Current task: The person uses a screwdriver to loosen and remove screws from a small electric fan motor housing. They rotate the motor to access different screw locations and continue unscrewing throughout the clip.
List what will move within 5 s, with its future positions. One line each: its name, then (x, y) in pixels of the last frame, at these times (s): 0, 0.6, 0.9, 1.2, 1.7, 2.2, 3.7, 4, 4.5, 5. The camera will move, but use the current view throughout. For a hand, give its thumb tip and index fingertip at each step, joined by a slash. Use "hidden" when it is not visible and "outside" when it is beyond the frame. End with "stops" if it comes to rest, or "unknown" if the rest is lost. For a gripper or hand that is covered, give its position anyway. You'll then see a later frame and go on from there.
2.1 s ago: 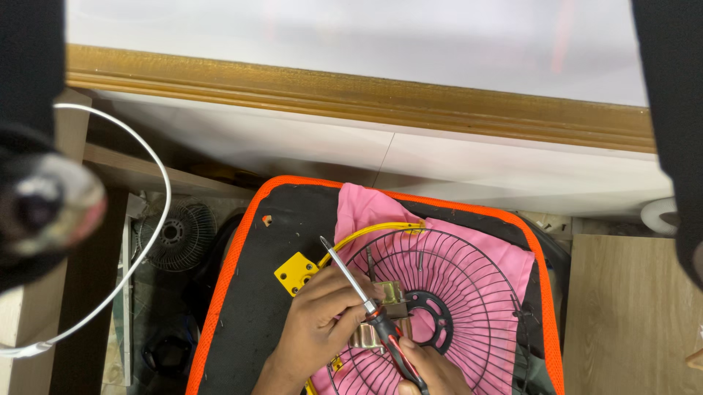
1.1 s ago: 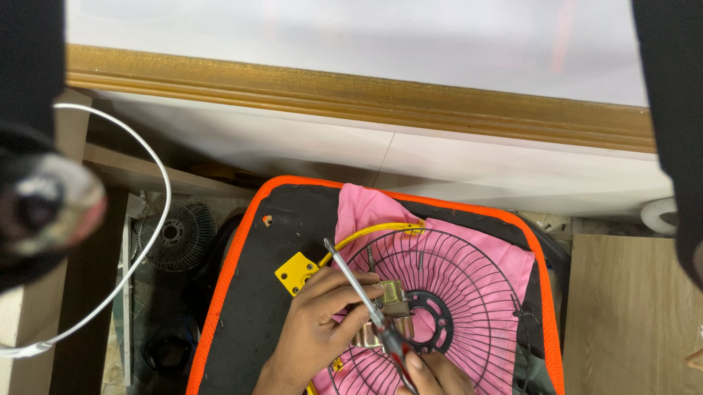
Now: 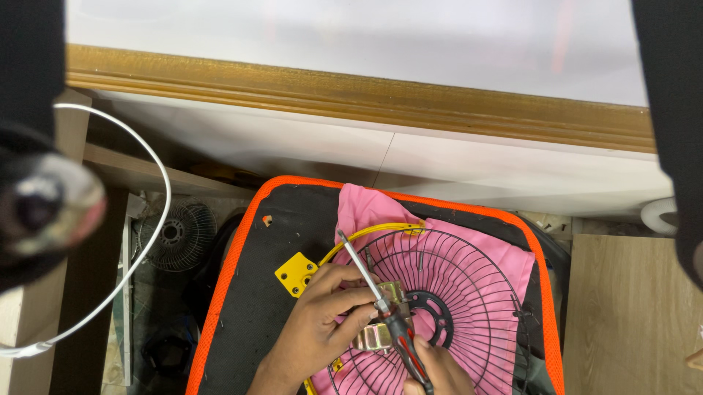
red and black screwdriver: (389, 314) (379, 309) (379, 309) (392, 315) (383, 304) (386, 308) (370, 331) (375, 313) (400, 307) (395, 325)
left hand: (376, 315)/(383, 297) (373, 313)/(381, 293) (375, 314)/(382, 294) (377, 314)/(377, 297) (378, 319)/(365, 267) (377, 321)/(377, 297) (378, 321)/(360, 255) (375, 321)/(381, 287) (387, 319)/(374, 304) (381, 320)/(378, 284)
right hand: (418, 363)/(427, 329) (401, 362)/(406, 323) (407, 366)/(415, 328) (415, 370)/(421, 338) (408, 361)/(413, 326) (409, 367)/(417, 328) (408, 375)/(409, 349) (410, 370)/(410, 336) (428, 359)/(431, 325) (424, 372)/(433, 338)

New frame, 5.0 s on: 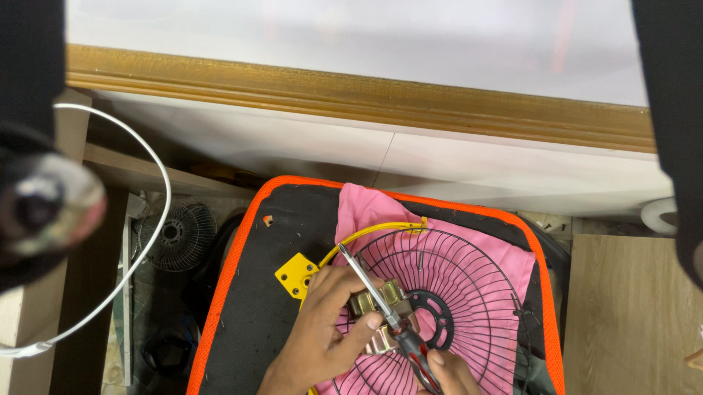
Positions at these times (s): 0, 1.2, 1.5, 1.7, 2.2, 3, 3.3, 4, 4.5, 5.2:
red and black screwdriver: (395, 325) (379, 308) (388, 330) (379, 309) (390, 314) (408, 308) (407, 288) (387, 278) (359, 291) (360, 287)
left hand: (382, 319)/(379, 284) (392, 354)/(386, 279) (393, 355)/(383, 278) (392, 352)/(386, 279) (381, 316)/(387, 297) (393, 318)/(385, 302) (396, 305)/(377, 293) (373, 310)/(366, 292) (356, 312)/(363, 278) (384, 350)/(368, 271)
right hand: (425, 372)/(434, 338) (407, 371)/(412, 338) (409, 372)/(415, 340) (407, 367)/(411, 335) (419, 364)/(421, 337) (433, 366)/(437, 328) (430, 348)/(436, 310) (421, 341)/(425, 300) (381, 350)/(391, 313) (385, 349)/(396, 315)

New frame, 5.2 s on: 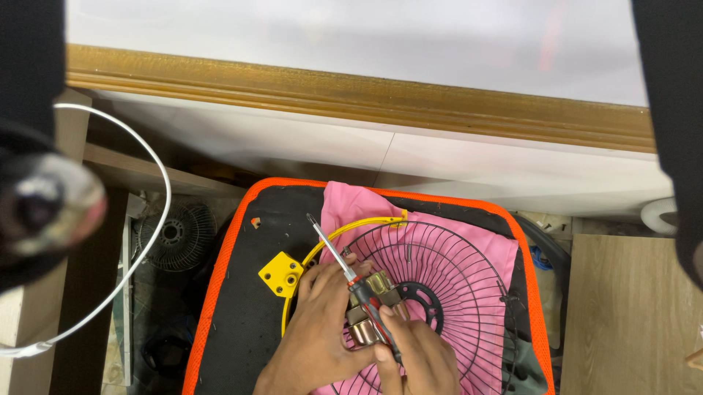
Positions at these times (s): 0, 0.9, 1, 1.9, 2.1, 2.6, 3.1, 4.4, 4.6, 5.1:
red and black screwdriver: (357, 285) (401, 269) (395, 275) (415, 276) (403, 263) (397, 249) (402, 255) (409, 258) stops
metal fan motor: (372, 308) (370, 323) (369, 319) (378, 314) (379, 307) (374, 295) (377, 303) (379, 301) stops
small dark screw: hidden (385, 317) (385, 317) (393, 315) (388, 310) (381, 297) (384, 307) (364, 293) (356, 292) hidden
left hand: (380, 348)/(365, 269) (336, 354)/(364, 285) (334, 317)/(352, 269) (374, 357)/(388, 308) (366, 343)/(391, 302) (382, 306)/(382, 289) (388, 317)/(389, 299) (369, 298)/(368, 283) (356, 296)/(359, 281) (332, 271)/(344, 264)
right hand: (381, 347)/(393, 314) (433, 321)/(430, 290) (431, 328)/(428, 295) (439, 333)/(446, 302) (425, 314)/(428, 285) (413, 293)/(408, 270) (410, 306)/(408, 281) (411, 310)/(411, 284) stops

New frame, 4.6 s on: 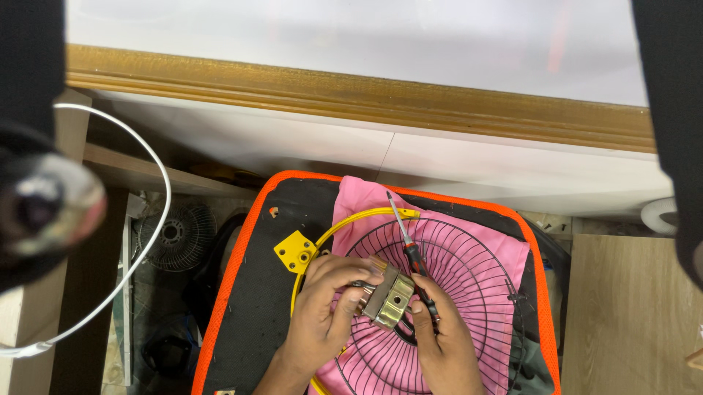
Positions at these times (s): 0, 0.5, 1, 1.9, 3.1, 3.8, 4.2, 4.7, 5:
red and black screwdriver: (413, 253) (413, 253) (414, 253) (426, 257) (439, 258) (422, 258) (435, 249) (412, 256) (411, 256)
left hand: (361, 289)/(365, 275) (337, 266)/(349, 259) (403, 336)/(363, 260) (400, 341)/(369, 267) (374, 298)/(358, 277) (378, 310)/(361, 277) (374, 317)/(363, 285) (370, 297)/(366, 258) (363, 294)/(363, 260)
right hand: (413, 304)/(415, 279) (415, 304)/(416, 279) (412, 305)/(414, 279) (411, 314)/(418, 282) (409, 307)/(408, 300) (408, 324)/(407, 311) (424, 320)/(424, 302) (408, 325)/(407, 308) (411, 320)/(408, 312)

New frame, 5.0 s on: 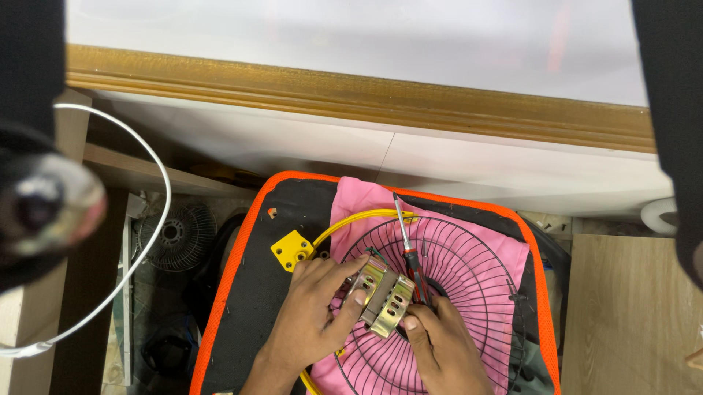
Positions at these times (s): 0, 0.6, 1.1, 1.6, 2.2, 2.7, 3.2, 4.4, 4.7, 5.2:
red and black screwdriver: (411, 257) (400, 265) (396, 267) (401, 266) (407, 267) (404, 263) stops
metal fan motor: (381, 298) (374, 317) (371, 315) (372, 316) (379, 323) (380, 307) stops
left hand: (363, 295)/(362, 261) (364, 299)/(363, 264) (377, 352)/(367, 277) (375, 367)/(370, 289) (386, 386)/(375, 278) (364, 345)/(358, 282) (372, 325)/(368, 307) (391, 326)/(392, 315) (398, 331)/(396, 306) (401, 333)/(393, 307)
right hand: (410, 321)/(407, 313) (407, 332)/(411, 317) (406, 331)/(411, 313) (413, 325)/(410, 320) (421, 331)/(414, 328) (416, 325)/(412, 318) (412, 329)/(409, 320) stops

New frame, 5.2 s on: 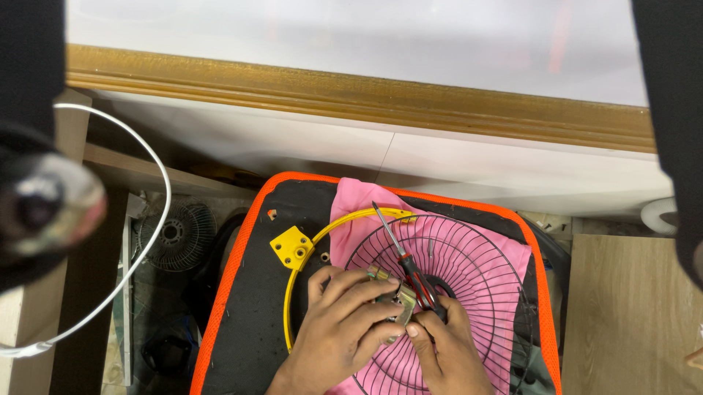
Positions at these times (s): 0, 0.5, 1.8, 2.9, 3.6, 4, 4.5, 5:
red and black screwdriver: (406, 260) (405, 259) (436, 255) (419, 260) (426, 259) (424, 259) (411, 264) (411, 263)
left hand: (403, 333)/(394, 307) (395, 325)/(393, 307) (396, 329)/(390, 312) (385, 326)/(392, 308) (390, 332)/(392, 316) (397, 351)/(395, 325) (390, 326)/(387, 303) (399, 320)/(391, 299)
right hand: (412, 329)/(411, 320) (410, 326)/(409, 318) (438, 314)/(430, 302) (443, 312)/(448, 282) (449, 313)/(457, 283) (448, 313)/(454, 282) (439, 315)/(443, 284) (438, 315)/(442, 284)

